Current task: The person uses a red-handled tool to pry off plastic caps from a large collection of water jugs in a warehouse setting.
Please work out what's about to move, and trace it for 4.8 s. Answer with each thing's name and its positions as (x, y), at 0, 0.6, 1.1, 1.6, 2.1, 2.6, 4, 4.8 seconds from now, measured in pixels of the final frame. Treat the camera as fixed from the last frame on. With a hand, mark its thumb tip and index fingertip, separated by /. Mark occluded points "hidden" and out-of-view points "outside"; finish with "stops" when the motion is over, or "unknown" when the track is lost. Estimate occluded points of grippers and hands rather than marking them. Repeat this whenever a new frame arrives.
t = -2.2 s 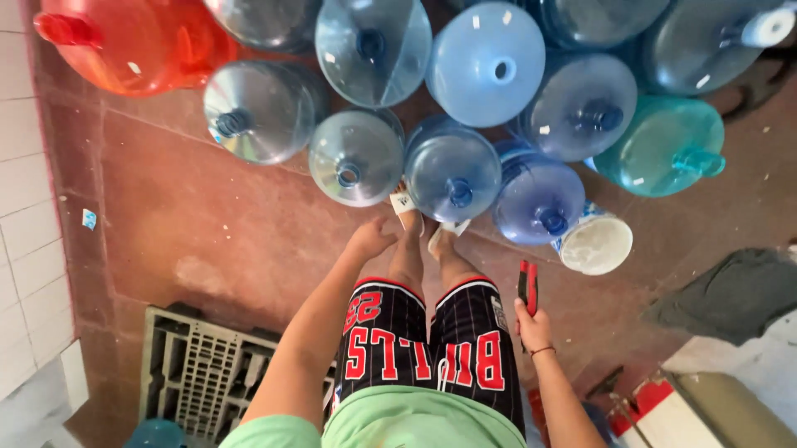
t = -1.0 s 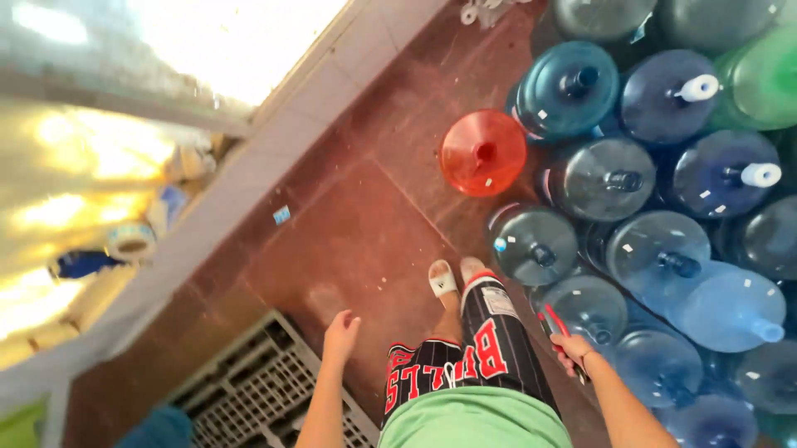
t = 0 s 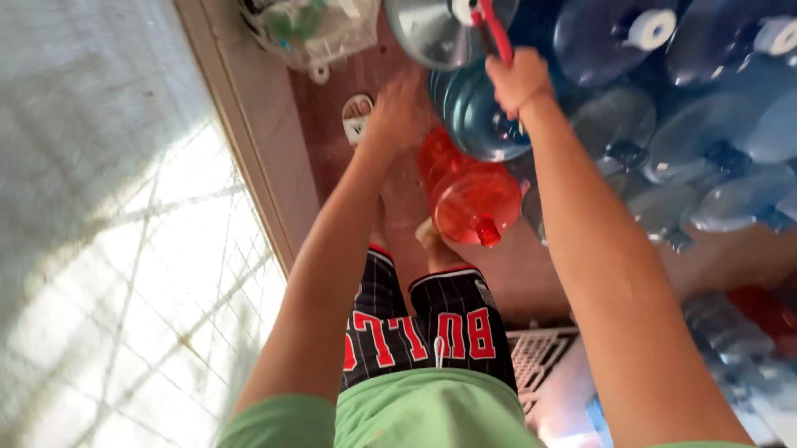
red and black cap-prying tool: (497, 37) (454, 78) (431, 101) (490, 257) (632, 90) (588, 87) (550, 134) (768, 99)
white plastic jug cap: (466, 10) (466, 10) (437, 55) hidden hidden hidden (561, 130) hidden
white plastic jug cap: (653, 29) (653, 29) (653, 29) (653, 29) (653, 29) (653, 29) (597, 99) (727, 66)
left hand: (429, 119)/(417, 82) (438, 93)/(424, 30) (404, 87)/(389, 58) (465, 156)/(445, 137) (577, 91)/(584, 44) (573, 81)/(596, 32) (557, 106)/(524, 82) (669, 94)/(690, 37)
right hand: (490, 73)/(496, 98) (441, 87)/(441, 99) (428, 106)/(434, 98) (478, 258)/(474, 285) (621, 99)/(613, 112) (581, 92)/(570, 103) (551, 132)/(556, 127) (753, 100)/(743, 117)

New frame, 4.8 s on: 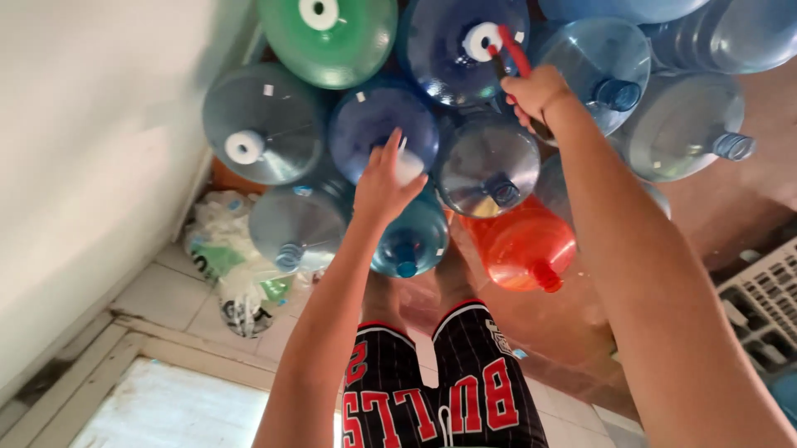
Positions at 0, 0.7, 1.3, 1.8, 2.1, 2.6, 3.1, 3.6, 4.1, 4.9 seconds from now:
red and black cap-prying tool: (517, 72) (479, 77) (531, 146) (361, 87) (350, 6) outside (381, 52) (429, 214) (281, 140) (317, 143)
white plastic jug cap: hidden hidden hidden (335, 144) hidden hidden hidden (399, 257) (283, 177) (304, 151)
white plastic jug cap: (406, 168) (436, 153) (469, 135) (320, 117) hidden hidden hidden (386, 241) (258, 181) (315, 254)
white plastic jug cap: (482, 41) (482, 41) (503, 123) (316, 89) (320, 39) (308, 20) (348, 116) (395, 226) (249, 172) (272, 137)
white plastic jug cap: (319, 10) (319, 10) (319, 10) (319, 10) (319, 10) (319, 10) (347, 18) (379, 210) hidden hidden
white plastic jug cap: (244, 147) (244, 147) (244, 147) (244, 147) (244, 147) (244, 147) (244, 147) (244, 147) (244, 147) (279, 129)
left hand: (424, 177)/(398, 131) (454, 93)/(443, 31) (485, 176)/(479, 109) (343, 121)/(332, 110) (332, 43)/(313, 47) (347, 48)/(309, 31) (345, 55)/(322, 50) (392, 223)/(406, 207) (277, 186)/(261, 174) (296, 154)/(273, 144)
right hand: (507, 84)/(512, 106) (472, 96)/(477, 113) (509, 161)/(526, 190) (362, 106)/(392, 131) (347, 14)/(364, 31) (353, 24)/(374, 31) (373, 66)/(386, 80) (420, 228)/(431, 233) (296, 153)/(313, 166) (312, 154)/(327, 158)

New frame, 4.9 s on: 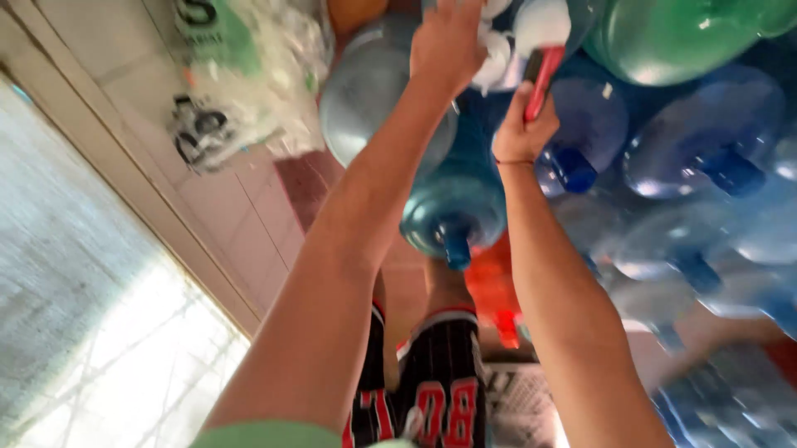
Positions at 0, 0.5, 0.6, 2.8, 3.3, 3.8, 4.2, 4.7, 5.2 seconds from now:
red and black cap-prying tool: (539, 82) (525, 301) (513, 345) hidden hidden hidden hidden hidden hidden
white plastic jug cap: (492, 59) (439, 311) (443, 393) hidden outside outside outside outside outside
white plastic jug cap: (440, 199) (434, 279) (443, 359) hidden outside outside outside outside outside
white plastic jug cap: (493, 6) (429, 261) (445, 337) hidden hidden hidden hidden outside outside
white plastic jug cap: hidden (447, 250) (471, 335) hidden outside outside outside outside hidden
white plastic jug cap: (542, 25) (517, 273) (506, 316) hidden outside outside hidden hidden hidden
left hand: (476, 48)/(475, 9) (430, 295)/(422, 241) (446, 380)/(445, 317) unknown
right hand: (526, 88)/(519, 102) (513, 301)/(515, 297) (501, 344)/(506, 328) outside outside outside outside outside outside

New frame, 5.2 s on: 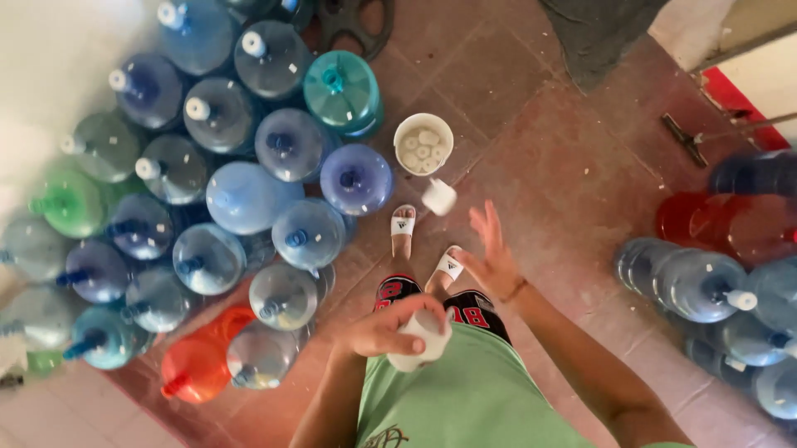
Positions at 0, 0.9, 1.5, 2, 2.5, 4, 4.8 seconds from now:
red and black cap-prying tool: hidden hidden hidden hidden (351, 372) (201, 397) (199, 324)
white plastic jug cap: (408, 351) (397, 144) hidden hidden hidden hidden hidden
left hand: (424, 346)/(444, 325) (400, 174)/(362, 125) (395, 234)/(380, 210) (341, 388)/(330, 372) outside (188, 408)/(194, 398) (213, 324)/(198, 327)
right hand: (453, 264)/(484, 208) (471, 273)/(483, 254) outside outside (367, 374)/(380, 378) (223, 406)/(236, 394) (270, 322)/(280, 317)

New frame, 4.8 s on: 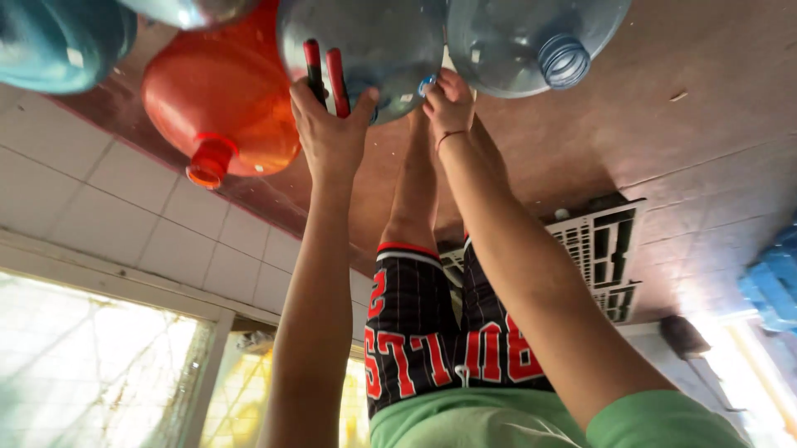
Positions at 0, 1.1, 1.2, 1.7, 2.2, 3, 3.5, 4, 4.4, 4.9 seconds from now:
red and black cap-prying tool: (326, 82) (340, 77) (341, 77) (342, 75) (342, 75) (350, 71) (334, 126) (250, 296) (197, 340) (141, 318)
small blue sticker: (427, 86) (426, 74) (426, 74) (423, 78) (425, 77) (429, 93) (460, 165) (190, 277) outside outside
left hand: (373, 94)/(321, 87) (359, 91)/(324, 71) (358, 91)/(324, 69) (359, 88)/(326, 66) (358, 92)/(326, 69) (364, 90)/(333, 67) (359, 131)/(302, 115) (254, 300)/(257, 294) (198, 346)/(215, 343) (137, 324)/(151, 332)
right hand: (428, 81)/(437, 69) (431, 79)/(424, 77) (434, 79)/(426, 82) (434, 82)/(428, 79) (431, 84)/(429, 88) (429, 114)/(430, 116) (476, 160)/(475, 160) (241, 240)/(237, 240) outside outside

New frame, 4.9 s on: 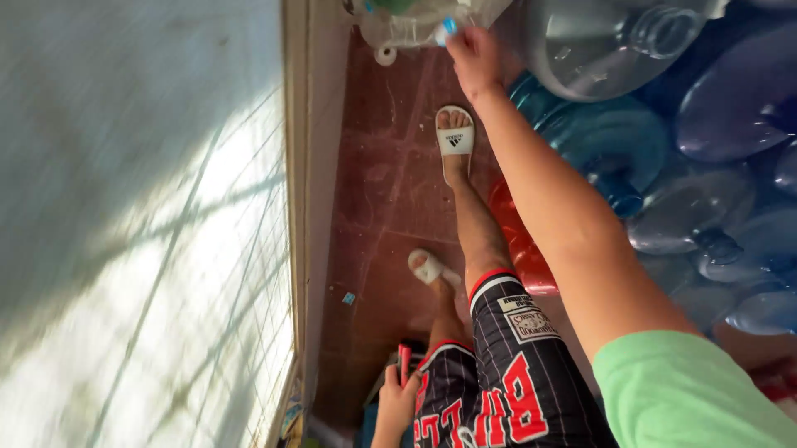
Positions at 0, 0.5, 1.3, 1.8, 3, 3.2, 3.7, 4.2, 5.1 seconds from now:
red and black cap-prying tool: (403, 365) (390, 333) (385, 424) outside (679, 423) (697, 422) outside outside outside
left hand: (416, 374)/(405, 382) (403, 341)/(397, 350) (395, 447)/(402, 416) outside (721, 388)/(706, 366) (685, 381)/(664, 359) (701, 343)/(678, 323) outside outside
right hand: (447, 37)/(468, 52) (425, 32)/(424, 50) (500, 388)/(497, 385) outside (683, 424)/(666, 415) (696, 424)/(684, 416) outside outside outside

